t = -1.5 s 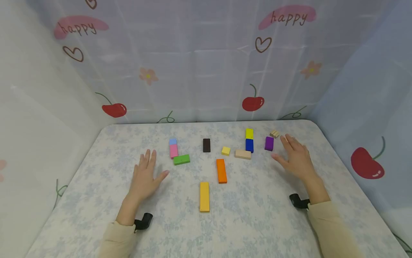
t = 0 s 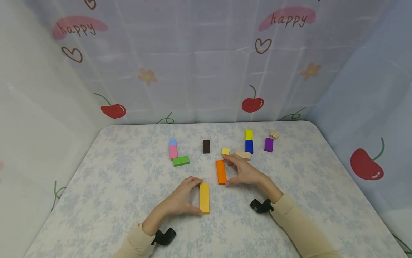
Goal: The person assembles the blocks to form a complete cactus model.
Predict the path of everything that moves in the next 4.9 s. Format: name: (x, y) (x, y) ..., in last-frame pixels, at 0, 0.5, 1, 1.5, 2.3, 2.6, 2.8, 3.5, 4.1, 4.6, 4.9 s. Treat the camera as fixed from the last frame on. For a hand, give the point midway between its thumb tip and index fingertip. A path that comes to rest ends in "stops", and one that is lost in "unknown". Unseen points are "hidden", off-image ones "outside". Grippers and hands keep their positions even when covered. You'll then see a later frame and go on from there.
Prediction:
long golden yellow block: (205, 198) (204, 198) (212, 201) (222, 203) stops
left hand: (205, 197) (206, 198) (214, 202) (223, 203) (223, 203) (223, 204) (222, 203) (222, 196) (223, 192) unknown
right hand: (225, 170) (224, 171) (223, 172) (222, 173) (221, 172) (221, 173) (221, 174) (223, 170) (228, 152) stops

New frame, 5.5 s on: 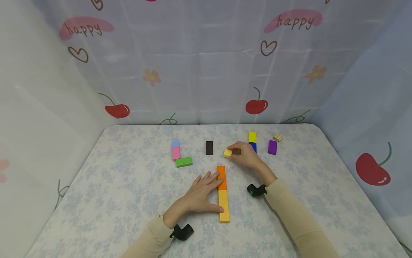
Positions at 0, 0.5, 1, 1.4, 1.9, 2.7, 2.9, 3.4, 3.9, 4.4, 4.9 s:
small pale yellow square block: (228, 153) (221, 158) (221, 162) stops
right hand: (229, 153) (223, 158) (222, 161) (222, 162) (222, 161) (246, 159) (251, 158) (253, 160) (253, 159) (254, 159) (251, 161)

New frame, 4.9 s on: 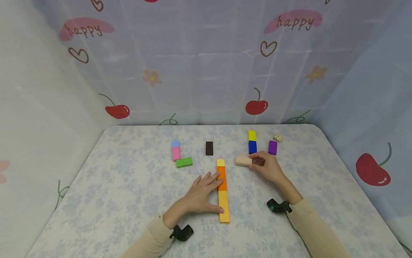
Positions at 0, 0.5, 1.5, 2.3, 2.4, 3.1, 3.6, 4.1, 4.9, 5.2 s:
natural wood block: (244, 161) (237, 169) (234, 173) stops
right hand: (251, 162) (244, 168) (241, 174) (240, 174) (240, 173) (252, 153) (254, 144) (254, 144) (253, 147) (253, 148)

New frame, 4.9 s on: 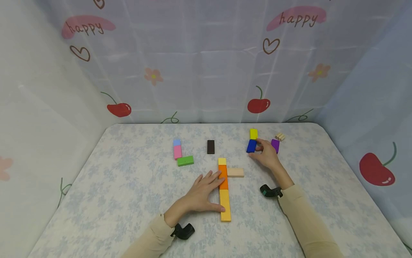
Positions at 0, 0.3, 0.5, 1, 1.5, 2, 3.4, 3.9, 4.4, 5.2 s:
dark blue block: (252, 146) (251, 147) (251, 147) (247, 149) (243, 157) (241, 160) stops
right hand: (255, 147) (255, 147) (255, 147) (251, 149) (246, 157) (245, 160) (244, 161) (248, 156) (257, 134) (255, 134)

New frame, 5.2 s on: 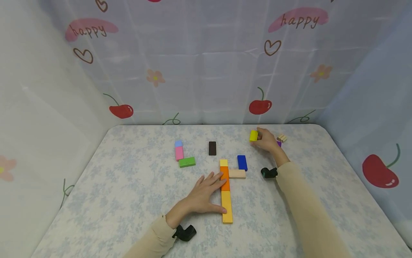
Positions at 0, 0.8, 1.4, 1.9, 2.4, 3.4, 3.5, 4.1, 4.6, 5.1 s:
bright lemon yellow block: (254, 135) (251, 136) (242, 144) (240, 147) stops
right hand: (256, 135) (255, 136) (245, 143) (244, 146) (243, 148) (243, 148) (243, 148) (245, 145) (245, 156) (241, 163)

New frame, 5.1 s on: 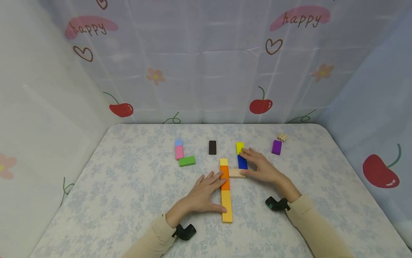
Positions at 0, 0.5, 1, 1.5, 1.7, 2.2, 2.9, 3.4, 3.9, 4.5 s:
dark brown block: (212, 148) (212, 148) (212, 148) (212, 148) (212, 148) (212, 148) (213, 148) (218, 147) (223, 151) (223, 153)

